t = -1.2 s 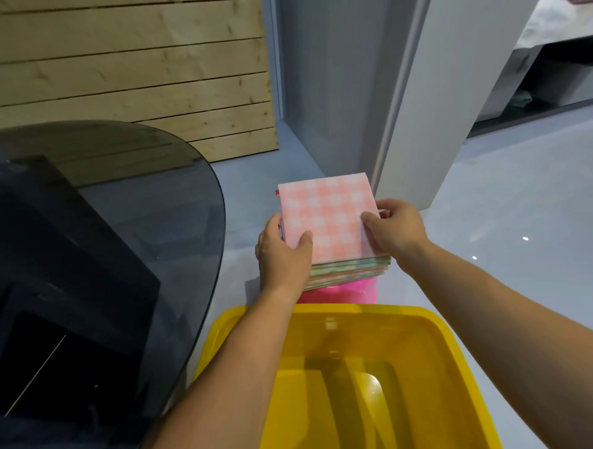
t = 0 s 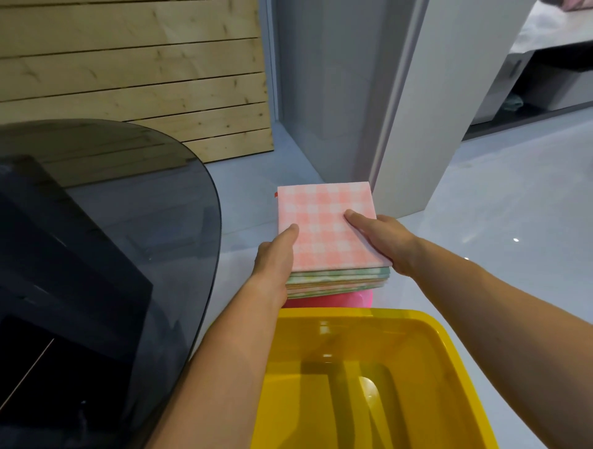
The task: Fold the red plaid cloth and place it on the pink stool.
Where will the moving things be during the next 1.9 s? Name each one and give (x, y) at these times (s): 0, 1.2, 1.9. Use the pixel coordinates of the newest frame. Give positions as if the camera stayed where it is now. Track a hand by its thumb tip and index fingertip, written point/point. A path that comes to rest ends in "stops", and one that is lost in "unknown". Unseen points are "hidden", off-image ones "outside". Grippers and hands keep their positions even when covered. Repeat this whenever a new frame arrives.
stack of folded plaid cloths: (330, 233) (315, 436) (317, 441)
left hand: (298, 225)/(305, 236) (296, 423)/(298, 416) (303, 430)/(296, 426)
right hand: (345, 213)/(348, 227) (332, 425)/(328, 405) (325, 440)/(326, 422)

